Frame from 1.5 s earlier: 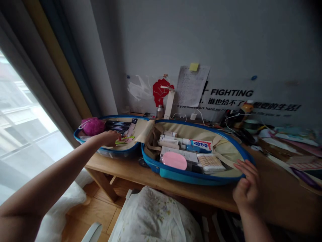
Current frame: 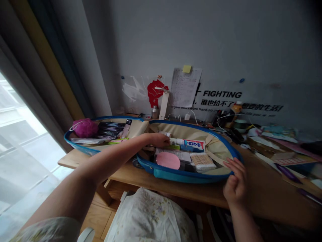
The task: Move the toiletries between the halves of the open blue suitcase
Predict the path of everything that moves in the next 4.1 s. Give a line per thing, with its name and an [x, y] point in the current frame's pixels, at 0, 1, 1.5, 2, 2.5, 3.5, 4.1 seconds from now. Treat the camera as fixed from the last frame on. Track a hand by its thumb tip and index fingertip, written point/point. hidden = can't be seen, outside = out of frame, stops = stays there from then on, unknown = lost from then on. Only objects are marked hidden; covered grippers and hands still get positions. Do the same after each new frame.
slim green packet: [173, 147] [174, 151] [171, 151] [163, 148] [163, 148] [163, 148] hidden
slim pink and green packet: [115, 142] [115, 142] [115, 142] [117, 141] [119, 140] [134, 119] [172, 149]
left hand: [166, 145]/[167, 146] [163, 148]/[170, 150] [167, 151]/[172, 152] [162, 127]/[167, 125] [113, 142]/[118, 140] [132, 127]/[131, 125] [167, 148]/[169, 147]

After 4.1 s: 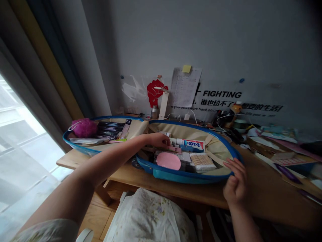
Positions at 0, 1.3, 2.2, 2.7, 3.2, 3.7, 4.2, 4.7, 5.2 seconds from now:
slim pink and green packet: [172, 149] [172, 151] [166, 150] [166, 150] [166, 150] hidden hidden hidden hidden
slim lime-green packet: [118, 141] [118, 141] [118, 141] [118, 140] [125, 124] [176, 145] [180, 148] [182, 150] [180, 144]
left hand: [167, 148]/[168, 147] [166, 149]/[168, 150] [123, 134]/[126, 133] [116, 143]/[118, 140] [128, 129]/[125, 129] [175, 147]/[174, 149] [179, 153]/[178, 152] [179, 152]/[178, 153] [177, 148]/[175, 149]

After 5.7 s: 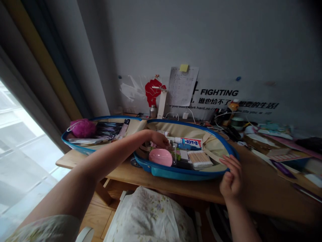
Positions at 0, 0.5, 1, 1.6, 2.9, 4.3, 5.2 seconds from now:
left hand: [166, 151]/[167, 151] [159, 149]/[157, 147] [161, 153]/[158, 150] [162, 150]/[157, 150] [128, 134]/[126, 131] unknown

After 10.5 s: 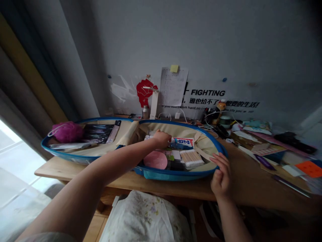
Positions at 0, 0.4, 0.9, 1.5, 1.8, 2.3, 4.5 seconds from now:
magenta bath pouf: [67, 132] [67, 132] [67, 132] [70, 132] [72, 122] [176, 124] [192, 140]
flat white packet: [69, 146] [69, 146] [69, 146] [69, 146] [69, 146] [69, 146] [88, 118]
left hand: [168, 145]/[169, 143] [169, 148]/[168, 147] [158, 126]/[159, 126] [80, 130]/[62, 127] [81, 123]/[68, 118] [175, 125]/[172, 119] [86, 113]/[90, 122]

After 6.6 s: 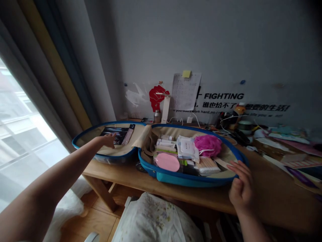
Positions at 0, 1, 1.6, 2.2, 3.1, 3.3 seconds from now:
dark toothbrush multipack: [117, 135] [125, 125] [167, 148] stops
left hand: [120, 145]/[121, 137] [114, 131]/[120, 122] [154, 143]/[166, 144] [154, 146]/[165, 148] [166, 150]/[169, 146] [159, 146]/[163, 139]

